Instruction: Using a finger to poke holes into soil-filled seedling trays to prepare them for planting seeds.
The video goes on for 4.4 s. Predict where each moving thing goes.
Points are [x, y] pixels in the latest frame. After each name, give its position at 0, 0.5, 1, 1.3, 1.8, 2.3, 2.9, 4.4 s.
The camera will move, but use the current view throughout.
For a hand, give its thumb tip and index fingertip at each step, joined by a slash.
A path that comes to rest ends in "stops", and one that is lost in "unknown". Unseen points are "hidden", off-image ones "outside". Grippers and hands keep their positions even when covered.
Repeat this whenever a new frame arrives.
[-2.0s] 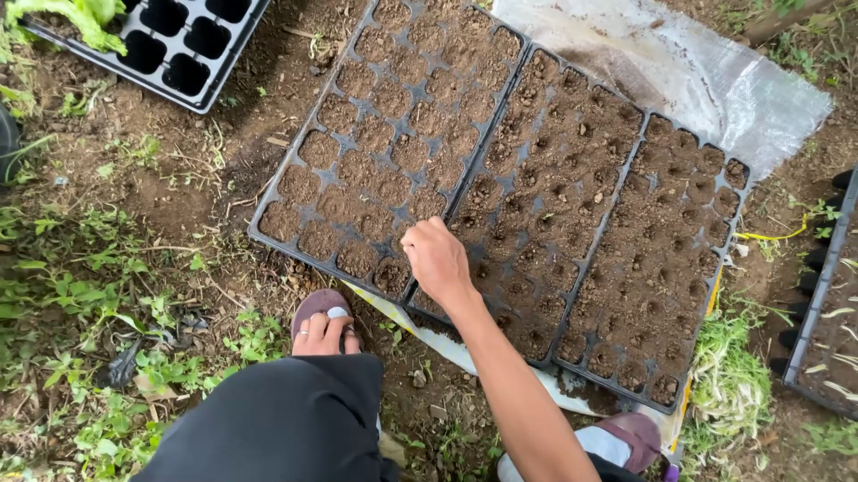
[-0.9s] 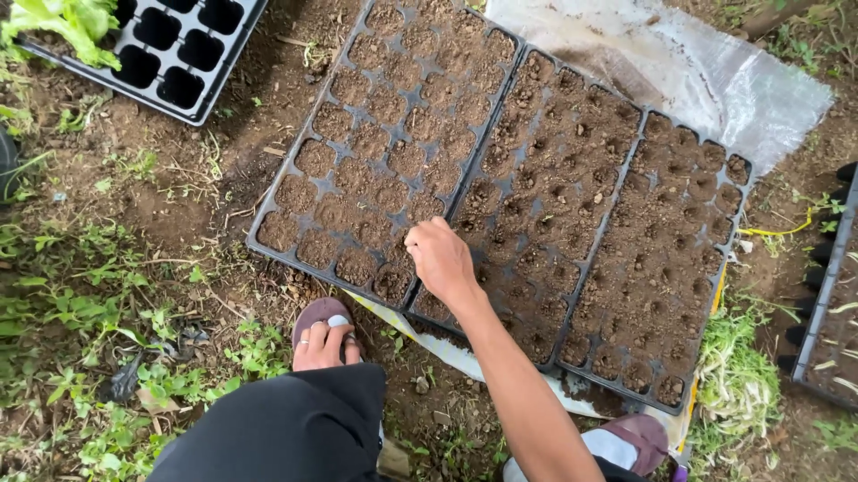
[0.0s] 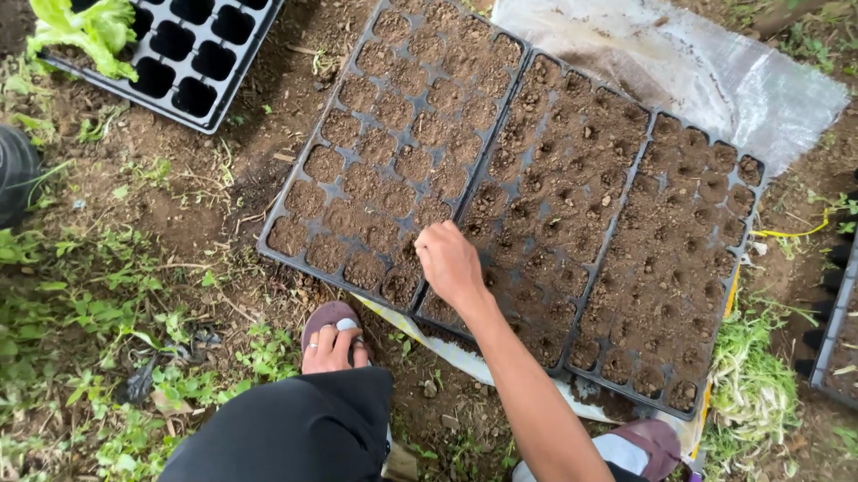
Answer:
right hand: [422, 249]/[421, 255] [424, 242]/[425, 248] [416, 256]/[416, 260] [452, 206]/[449, 208] [436, 201]/[433, 207] [435, 210]/[435, 214] [438, 209]/[440, 229] [439, 208]/[437, 217]

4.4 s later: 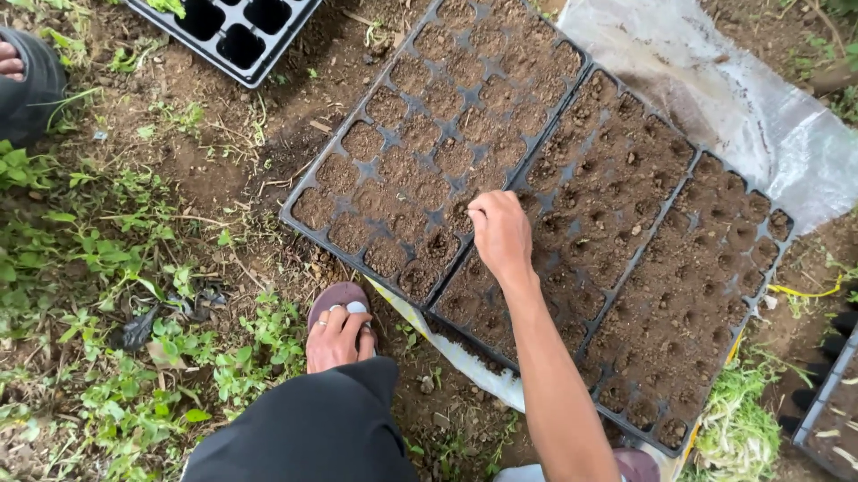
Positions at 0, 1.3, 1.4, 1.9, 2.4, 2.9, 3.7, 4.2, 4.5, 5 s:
left hand: [363, 328]/[368, 319] [366, 329]/[366, 323] [366, 329]/[367, 324] [366, 331]/[368, 324] [364, 328]/[366, 318] [340, 300]/[345, 285] [342, 294]/[346, 283] [293, 225]/[275, 209] [291, 225]/[277, 206] [308, 245]/[277, 220]
right hand: [475, 208]/[471, 217] [393, 249]/[399, 255] [393, 247]/[397, 255] [383, 252]/[387, 268] [394, 246]/[392, 262] [393, 254]/[402, 266] [391, 251]/[392, 260] [439, 218]/[436, 219] [415, 218]/[412, 225] [420, 214]/[421, 222]

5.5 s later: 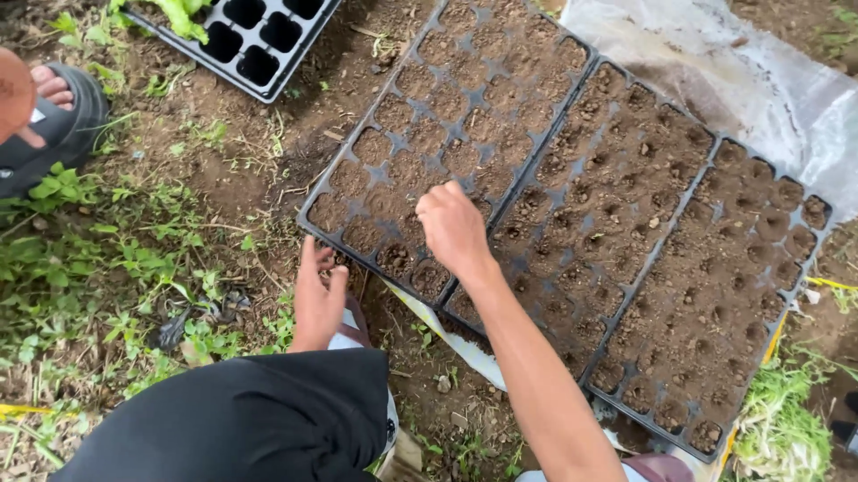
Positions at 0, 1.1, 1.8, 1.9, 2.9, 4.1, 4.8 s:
left hand: [341, 270]/[306, 237] [374, 289]/[348, 261] stops
right hand: [426, 209]/[424, 222] [460, 189]/[457, 189] [441, 186]/[440, 187] [444, 180]/[442, 183] [446, 182]/[447, 182] [363, 228]/[365, 233] [361, 219]/[370, 231]

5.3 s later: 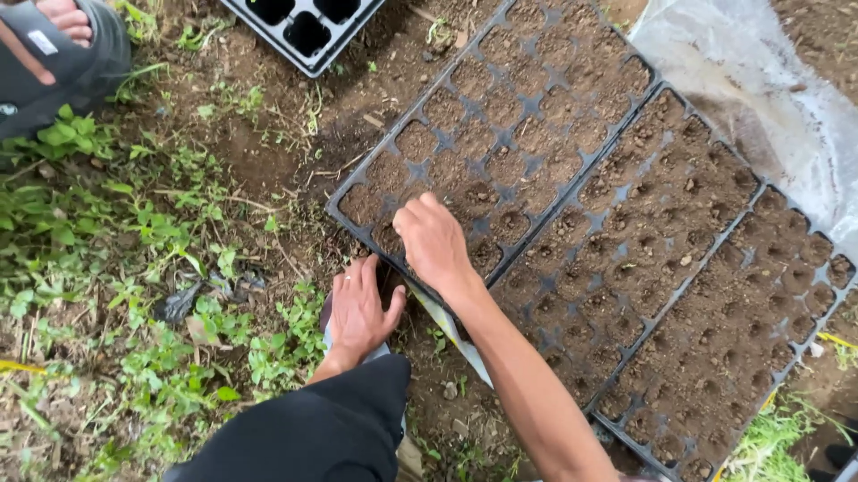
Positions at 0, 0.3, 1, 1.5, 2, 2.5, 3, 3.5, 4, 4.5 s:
right hand: [399, 225]/[407, 237] [398, 231]/[407, 244] [431, 186]/[427, 193] [424, 198]/[428, 206] [422, 203]/[423, 204] [425, 206]/[424, 210] [465, 152]/[461, 150] [452, 171]/[450, 170] [451, 162]/[447, 168] [459, 153]/[460, 155]

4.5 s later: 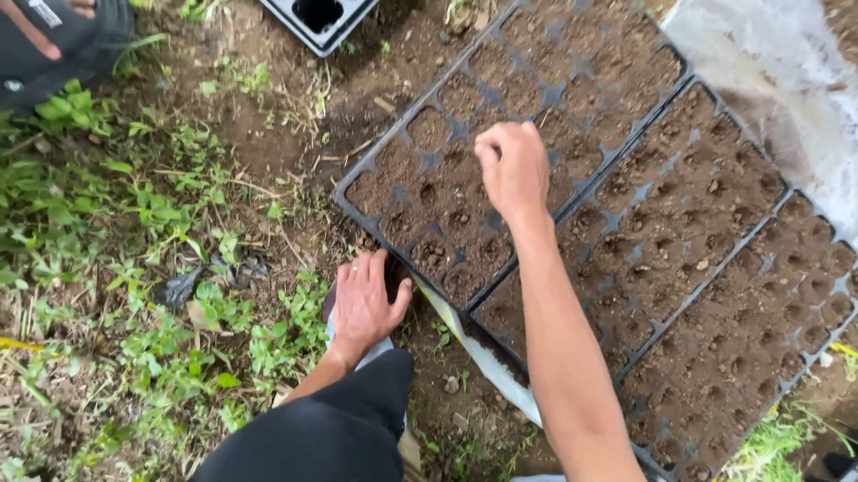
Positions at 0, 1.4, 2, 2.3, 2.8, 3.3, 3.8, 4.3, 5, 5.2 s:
right hand: [475, 146]/[475, 147] [371, 181]/[372, 187] [373, 185]/[375, 189] [363, 188]/[366, 190] [372, 201]/[374, 203] [368, 191]/[371, 200] [377, 180]/[377, 185] [418, 139]/[414, 144] [403, 147]/[402, 149] [392, 165]/[396, 166]

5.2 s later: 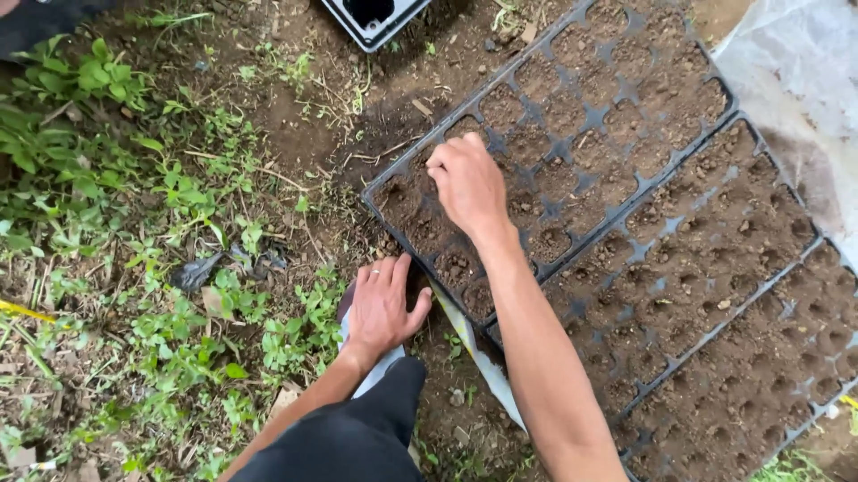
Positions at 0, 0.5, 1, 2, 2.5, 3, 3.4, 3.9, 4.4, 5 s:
right hand: [429, 172]/[433, 174] [433, 178]/[434, 182] [441, 162]/[437, 171] [486, 124]/[487, 121] [463, 138]/[463, 136] [466, 141]/[464, 140] [477, 129]/[477, 129] [464, 135]/[462, 134] [470, 142]/[471, 141] [496, 143]/[496, 139]

